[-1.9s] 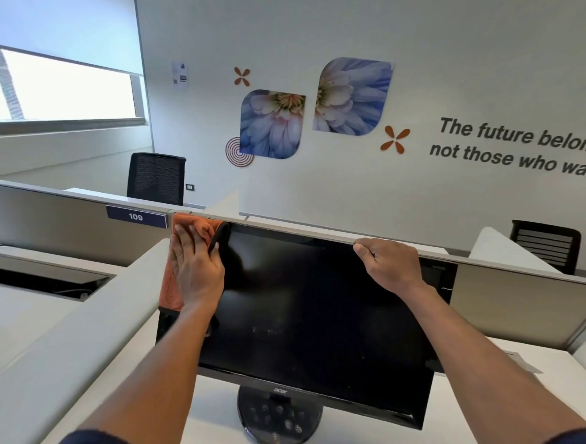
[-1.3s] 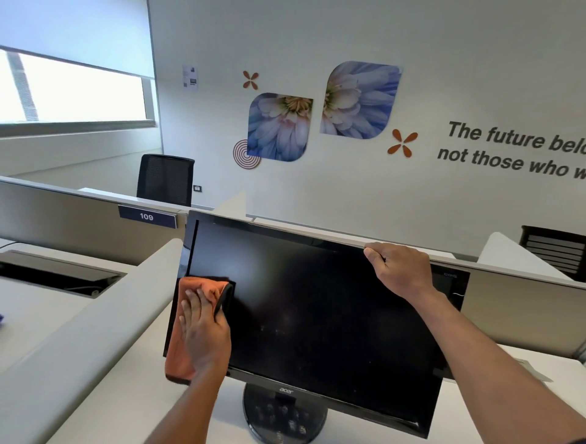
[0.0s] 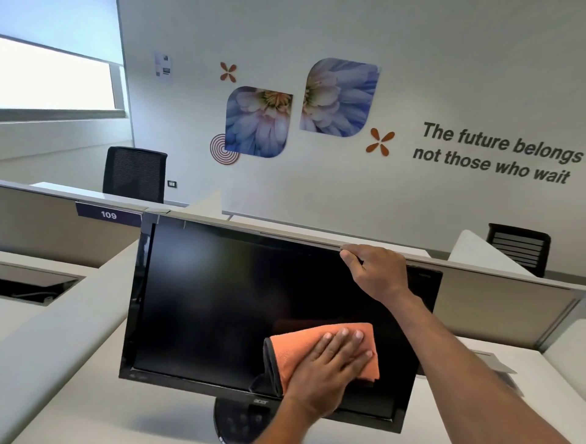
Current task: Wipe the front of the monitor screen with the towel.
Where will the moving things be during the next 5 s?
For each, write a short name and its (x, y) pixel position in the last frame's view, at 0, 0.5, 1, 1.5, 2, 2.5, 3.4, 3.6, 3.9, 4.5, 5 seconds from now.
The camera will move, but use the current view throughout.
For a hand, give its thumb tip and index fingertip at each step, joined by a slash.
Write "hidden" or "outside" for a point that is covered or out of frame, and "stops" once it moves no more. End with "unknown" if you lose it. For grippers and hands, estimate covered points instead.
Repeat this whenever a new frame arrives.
orange towel with black trim: (319, 353) (157, 281) (157, 359) (177, 384) (153, 363) (212, 412) (214, 404) (220, 404) (284, 412) (164, 404) (191, 386)
left hand: (342, 376)/(364, 348) (190, 270)/(163, 247) (183, 365)/(147, 351) (207, 386)/(181, 362) (166, 371)/(145, 353) (246, 418)/(236, 377) (230, 405)/(243, 386) (240, 411)/(253, 384) outside/(317, 420) (162, 415)/(207, 375) (227, 411)/(186, 377)

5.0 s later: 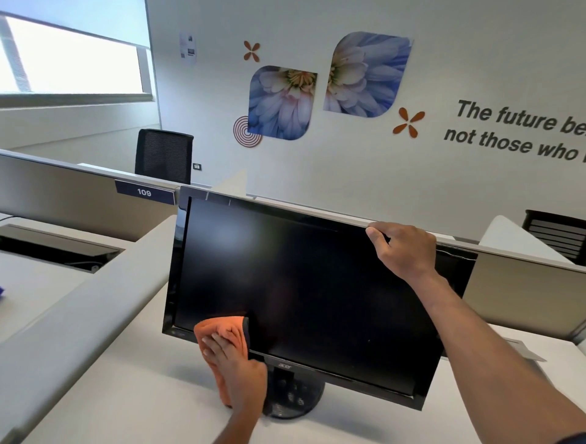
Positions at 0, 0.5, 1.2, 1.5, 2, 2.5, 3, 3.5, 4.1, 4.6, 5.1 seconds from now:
orange towel with black trim: (223, 348) (278, 384) (262, 382) (194, 356) (161, 321) (172, 290) (174, 300) (184, 226) (172, 332) (186, 227) (199, 197)
left hand: (255, 372)/(218, 340) (276, 374)/(275, 361) (254, 373)/(252, 354) (189, 354)/(179, 333) (179, 319)/(164, 290) (173, 274)/(169, 258) (174, 272)/(184, 273) (184, 201)/(194, 197) (167, 304)/(175, 308) (186, 198)/(181, 198) (247, 193)/(244, 191)

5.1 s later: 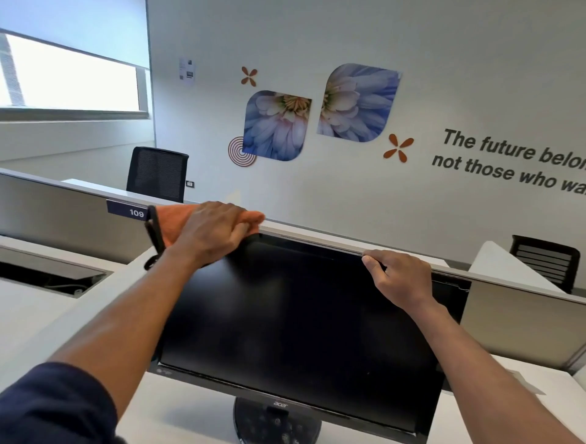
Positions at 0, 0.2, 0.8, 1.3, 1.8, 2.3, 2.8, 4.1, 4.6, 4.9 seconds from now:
orange towel with black trim: (197, 224) (237, 236) (253, 293) outside outside outside outside (256, 443) outside (259, 439)
left hand: (246, 222)/(243, 218) (295, 268)/(282, 223) (249, 278)/(258, 244) (251, 419)/(269, 421) outside outside outside outside stops
right hand: (368, 254)/(362, 256) (371, 257)/(365, 257) (316, 317)/(322, 293) outside outside/(283, 438) outside/(292, 425) outside/(243, 437) (232, 437)/(226, 405) outside outside/(226, 406)

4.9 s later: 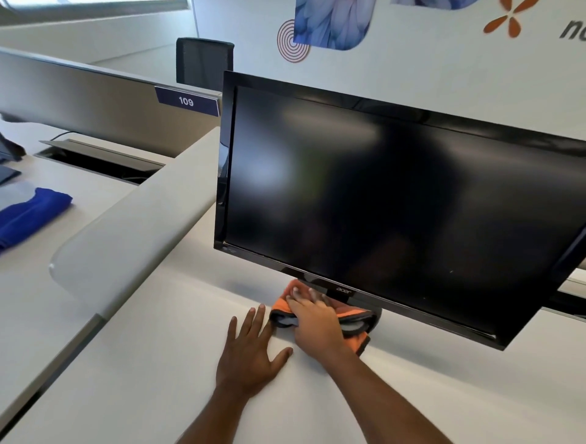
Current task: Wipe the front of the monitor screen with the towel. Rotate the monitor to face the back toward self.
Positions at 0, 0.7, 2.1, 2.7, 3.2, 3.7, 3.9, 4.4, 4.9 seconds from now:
orange towel with black trim: (322, 317) (354, 342) (409, 429) (444, 441) (439, 403) stops
black Acer monitor: (392, 206) (392, 206) (392, 206) (392, 206) (395, 222) (384, 220) (383, 221) (405, 244) (408, 255)
left hand: (288, 348)/(273, 325) (286, 349)/(270, 328) (406, 404)/(391, 399) (398, 359)/(385, 370) (426, 128)/(405, 113) (457, 128)/(417, 102) (456, 128)/(415, 100) (558, 134)/(433, 118) (538, 163)/(439, 127)
right hand: (295, 319)/(288, 287) (322, 334)/(321, 302) (416, 411)/(410, 402) (462, 388)/(457, 379) outside outside/(578, 160) outside/(575, 151) outside outside

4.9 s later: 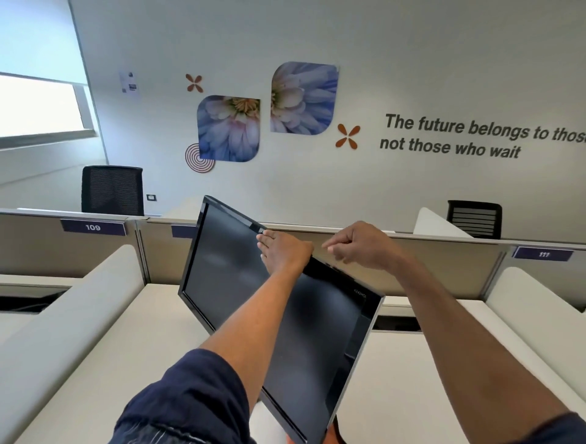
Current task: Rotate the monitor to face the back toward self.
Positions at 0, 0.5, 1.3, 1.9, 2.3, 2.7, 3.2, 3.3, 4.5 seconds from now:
black Acer monitor: (267, 313) (276, 320) (251, 331) (211, 323) (219, 302) (233, 288) (234, 286) (234, 286) (238, 277)
left hand: (305, 247)/(261, 234) (322, 257)/(273, 244) (288, 282)/(275, 273) (220, 299)/(232, 288) (156, 279)/(178, 278) (143, 261)/(149, 242) (168, 246)/(154, 226) (176, 242)/(157, 222) (197, 214)/(191, 213)
right hand: (331, 250)/(325, 250) (317, 250)/(284, 235) (268, 264)/(256, 248) (240, 274)/(242, 257) (197, 274)/(218, 255) (167, 266)/(203, 254) (191, 249)/(198, 238) (200, 246)/(206, 235) (220, 221)/(225, 224)

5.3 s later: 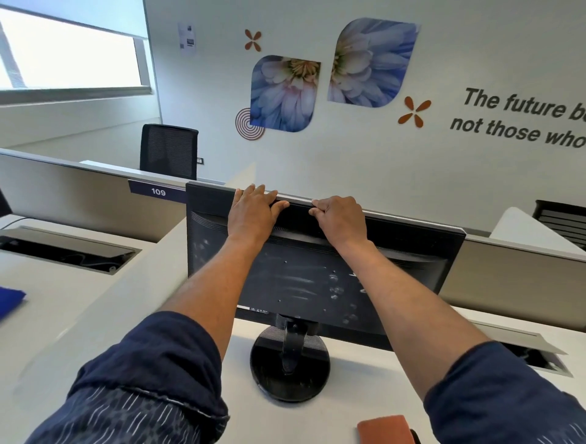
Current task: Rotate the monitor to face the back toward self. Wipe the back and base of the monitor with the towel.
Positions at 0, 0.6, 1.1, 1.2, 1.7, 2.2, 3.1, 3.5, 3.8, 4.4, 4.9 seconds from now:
orange towel with black trim: (386, 433) (386, 433) outside outside outside outside outside outside outside (358, 351) (411, 279)
left hand: (285, 199)/(273, 190) (341, 277)/(325, 241) (379, 441)/(372, 399) outside/(371, 405) outside/(374, 443) (364, 429)/(359, 418) outside outside/(305, 429) outside (362, 322)/(369, 311) (327, 225)/(320, 203)
right hand: (312, 208)/(313, 204) (361, 297)/(358, 284) outside outside outside/(394, 431) (379, 426)/(379, 424) outside outside outside/(365, 437) (341, 368)/(343, 328) (389, 290)/(403, 255)

